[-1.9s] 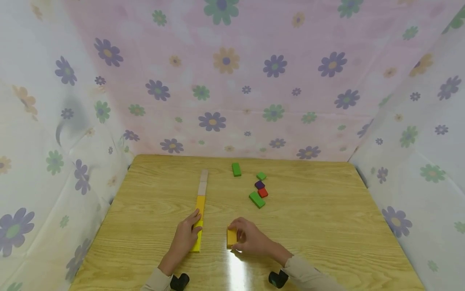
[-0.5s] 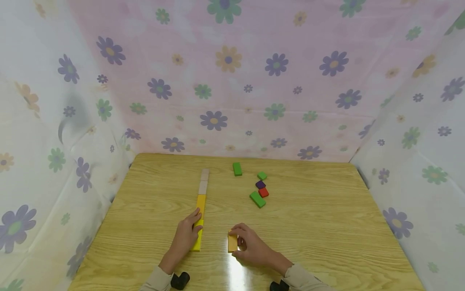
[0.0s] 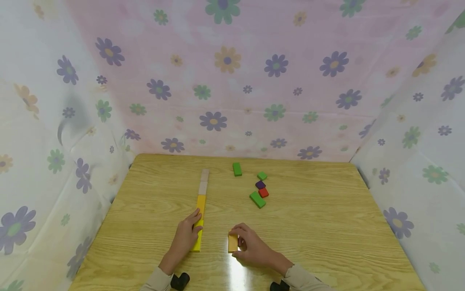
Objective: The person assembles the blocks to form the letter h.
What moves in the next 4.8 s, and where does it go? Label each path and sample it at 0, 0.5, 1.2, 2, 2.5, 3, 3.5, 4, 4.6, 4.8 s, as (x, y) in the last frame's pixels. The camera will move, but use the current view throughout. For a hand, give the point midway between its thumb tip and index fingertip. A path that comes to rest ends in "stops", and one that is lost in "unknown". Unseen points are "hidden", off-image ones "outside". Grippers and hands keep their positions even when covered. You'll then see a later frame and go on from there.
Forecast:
right hand: (234, 245) (232, 244) (242, 224) (255, 206) (257, 200) (259, 202) (261, 201) (261, 202) (257, 203) (255, 205)

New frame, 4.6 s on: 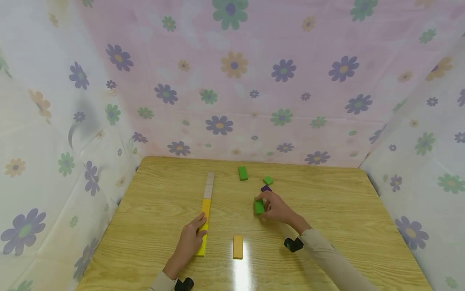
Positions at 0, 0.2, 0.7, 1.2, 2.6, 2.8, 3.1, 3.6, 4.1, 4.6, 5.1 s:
green rectangular block: (259, 207) (257, 208) (253, 212) (249, 217) (240, 226) stops
right hand: (262, 209) (260, 210) (256, 214) (252, 219) (242, 228) (242, 229) (241, 229) (241, 230) (238, 236) stops

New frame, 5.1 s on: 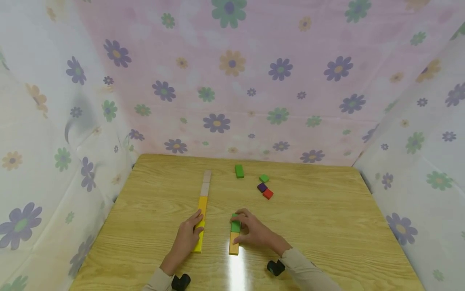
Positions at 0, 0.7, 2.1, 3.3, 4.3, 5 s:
right hand: (235, 231) (235, 231) (239, 216) (242, 186) (241, 172) (240, 172)

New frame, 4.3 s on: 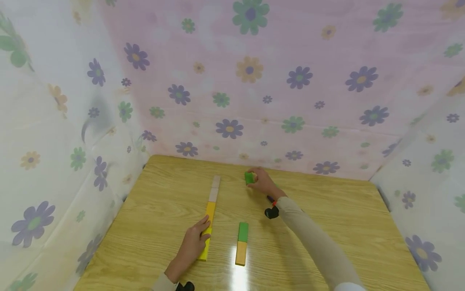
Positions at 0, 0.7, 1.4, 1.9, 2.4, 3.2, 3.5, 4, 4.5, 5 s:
green rectangular block: (249, 178) (248, 179) (251, 181) (251, 182) (251, 187) (251, 195) (250, 198) (248, 202) (248, 207) (247, 208)
right hand: (252, 179) (250, 179) (254, 182) (253, 183) (253, 188) (253, 195) (252, 198) (251, 203) (250, 208) (249, 210)

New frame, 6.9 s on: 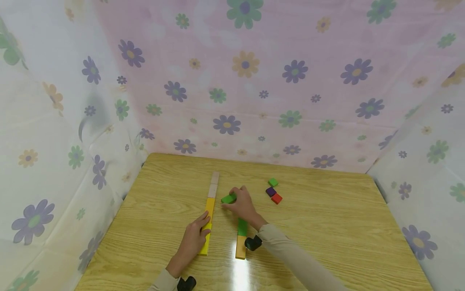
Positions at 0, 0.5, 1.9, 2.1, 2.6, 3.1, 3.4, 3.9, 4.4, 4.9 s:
right hand: (229, 201) (226, 202) (228, 206) (228, 206) (229, 200) (241, 192) (250, 190) (265, 191) (273, 195) (280, 200)

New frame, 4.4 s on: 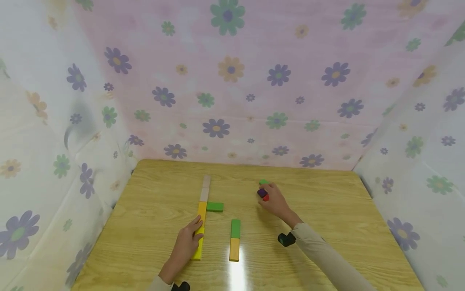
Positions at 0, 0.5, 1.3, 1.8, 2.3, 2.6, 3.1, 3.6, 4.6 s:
small red square block: (265, 198) (268, 199) (266, 196) (258, 197) (247, 199) (243, 202) (236, 205) (229, 207) (228, 208)
right hand: (263, 195) (270, 200) (268, 199) (262, 199) (251, 202) (246, 204) (240, 206) (234, 209) (233, 208)

